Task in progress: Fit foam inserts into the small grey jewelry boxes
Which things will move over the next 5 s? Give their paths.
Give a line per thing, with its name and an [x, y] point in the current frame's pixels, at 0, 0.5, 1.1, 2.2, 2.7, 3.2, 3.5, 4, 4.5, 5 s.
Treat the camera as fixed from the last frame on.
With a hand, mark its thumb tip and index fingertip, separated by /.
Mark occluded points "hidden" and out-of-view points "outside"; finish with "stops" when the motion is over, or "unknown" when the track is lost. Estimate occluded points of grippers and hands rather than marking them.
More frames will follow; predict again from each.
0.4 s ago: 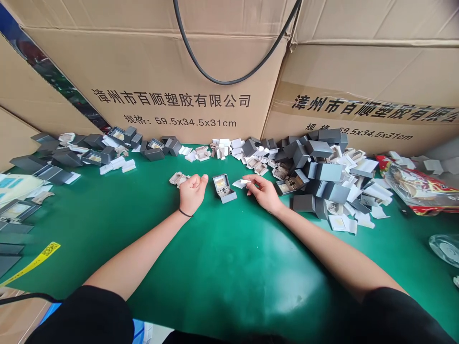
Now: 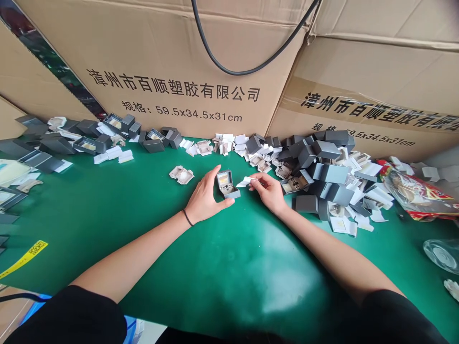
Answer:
grey hinged jewelry box: [228, 185] [233, 191] [235, 192] [233, 187] [234, 188] [236, 190] [235, 190] [235, 189] [237, 193] [237, 193]
small white hinge strip: [244, 182] [233, 188] [233, 192] hidden hidden hidden hidden hidden hidden hidden
left hand: [232, 198]/[221, 166] [232, 206]/[231, 169] [234, 210]/[235, 174] [234, 209]/[231, 169] [235, 209]/[234, 172] [235, 209]/[237, 174] [236, 208]/[236, 173] [234, 208]/[236, 171] [234, 211]/[235, 172] [234, 212]/[237, 173]
right hand: [253, 179]/[251, 179] [241, 188]/[236, 188] [240, 188]/[234, 188] [237, 190]/[232, 190] [237, 191]/[233, 190] [239, 192]/[231, 186] [239, 194]/[232, 189] [239, 194]/[232, 189] [238, 193]/[237, 192] [243, 193]/[238, 195]

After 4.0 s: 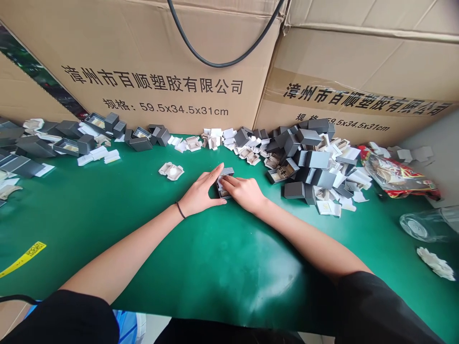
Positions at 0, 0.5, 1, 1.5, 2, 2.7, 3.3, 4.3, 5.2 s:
grey hinged jewelry box: [225, 183] [227, 185] [227, 185] [224, 184] [221, 179] [221, 184] [220, 183] [178, 180] [128, 167]
small white hinge strip: hidden hidden hidden [222, 186] [222, 180] [220, 186] [220, 185] [178, 182] [130, 168]
left hand: [225, 200]/[223, 163] [225, 204]/[223, 164] [225, 205]/[225, 166] [224, 204]/[220, 163] [223, 198]/[217, 160] [222, 199]/[221, 165] [220, 200]/[219, 164] [184, 198]/[168, 161] [137, 177]/[116, 152]
right hand: [229, 187]/[222, 183] [227, 185]/[228, 185] [232, 185]/[229, 188] [226, 188]/[225, 181] [222, 195]/[224, 189] [222, 190]/[221, 176] [221, 191]/[221, 177] [191, 151]/[191, 153] [165, 143]/[165, 141]

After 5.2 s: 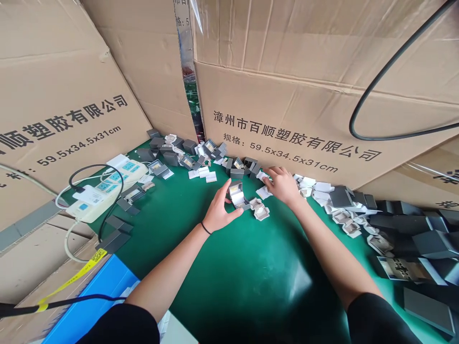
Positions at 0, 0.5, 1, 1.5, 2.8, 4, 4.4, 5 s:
grey hinged jewelry box: [237, 196] [176, 178] [175, 176] [193, 180] [316, 221] [341, 238] stops
small white hinge strip: [238, 198] [178, 179] [179, 178] [196, 182] [317, 223] [339, 240] stops
white lid pad: [211, 177] hidden hidden hidden [349, 231] [361, 230] [356, 230] [348, 231]
flat white printed pad: [204, 172] [194, 174] [211, 184] [218, 195] stops
left hand: [242, 209]/[231, 180] [192, 187]/[163, 169] [188, 181]/[159, 169] [203, 187]/[179, 170] [324, 231]/[306, 201] [341, 253]/[332, 210] [341, 253]/[330, 210] [339, 253]/[334, 212]
right hand: [265, 178]/[262, 173] [200, 176]/[195, 175] [221, 189]/[217, 185] [228, 205]/[224, 193] [362, 239]/[354, 232] [368, 235]/[366, 223] [366, 234]/[360, 230] [363, 241]/[354, 239]

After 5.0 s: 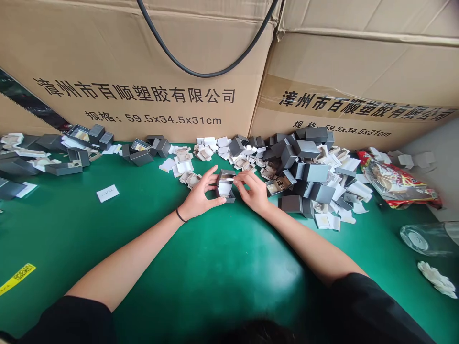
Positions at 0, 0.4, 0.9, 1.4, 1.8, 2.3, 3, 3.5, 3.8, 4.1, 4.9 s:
grey hinged jewelry box: [226, 186] [226, 187] [224, 185] [220, 185] [192, 199] [163, 197] [172, 203] [181, 203] [182, 203] [181, 201] [163, 212]
white folded box insert: [190, 179] [190, 179] [190, 179] [190, 179] [190, 179] [162, 204] [163, 233] [179, 227] [179, 225] [173, 217] [199, 224]
white lid pad: [228, 178] [226, 181] [223, 178] [220, 180] [194, 195] [162, 188] hidden hidden hidden hidden [168, 195]
left hand: [225, 200]/[217, 166] [225, 200]/[218, 167] [223, 196]/[213, 165] [223, 196]/[218, 169] [201, 212]/[197, 184] [173, 208]/[152, 181] [172, 212]/[165, 195] [174, 212]/[163, 184] [178, 215]/[165, 182] [178, 214]/[168, 182] unknown
right hand: [237, 181]/[233, 182] [235, 182]/[229, 182] [236, 183]/[227, 175] [233, 187]/[223, 177] [238, 189]/[231, 177] [189, 191]/[191, 170] [212, 195]/[212, 183] [219, 197]/[217, 184] [216, 213]/[215, 197] [215, 201]/[211, 189] [219, 198]/[216, 180]

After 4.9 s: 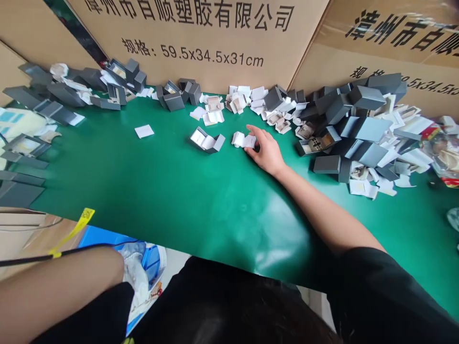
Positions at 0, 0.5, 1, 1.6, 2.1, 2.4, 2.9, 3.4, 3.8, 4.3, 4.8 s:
grey hinged jewelry box: [207, 140] [207, 140] [207, 140] [207, 140] [207, 140] [207, 140] [207, 140] [220, 144] [226, 147] stops
white folded box insert: [244, 140] [244, 146] [247, 132] [241, 141] [237, 137] [238, 138] [240, 137] [245, 131] [237, 133] [231, 142] [227, 144]
right hand: [247, 149]/[247, 130] [248, 149]/[248, 129] [249, 145]/[251, 126] [237, 154]/[236, 135] [236, 154]/[239, 132] [237, 156]/[237, 135] [241, 151]/[241, 137] [243, 146]/[247, 131] [240, 149]/[242, 134] [235, 156]/[236, 142] [234, 159]/[234, 151]

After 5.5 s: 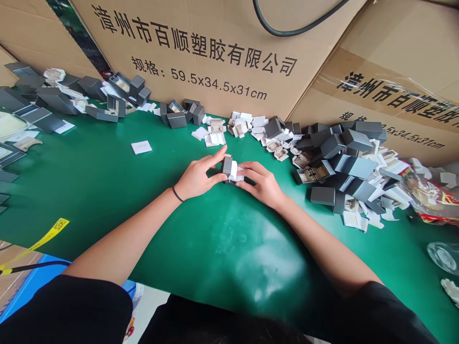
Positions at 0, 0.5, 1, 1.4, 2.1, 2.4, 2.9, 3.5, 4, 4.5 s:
right hand: [239, 184]/[235, 177] [237, 184]/[235, 177] [238, 185]/[234, 179] [241, 187]/[235, 181] [244, 177]/[243, 173] [232, 183]/[235, 169] [234, 182]/[231, 176] [232, 185]/[229, 182] [232, 187]/[229, 184] [234, 186]/[228, 186]

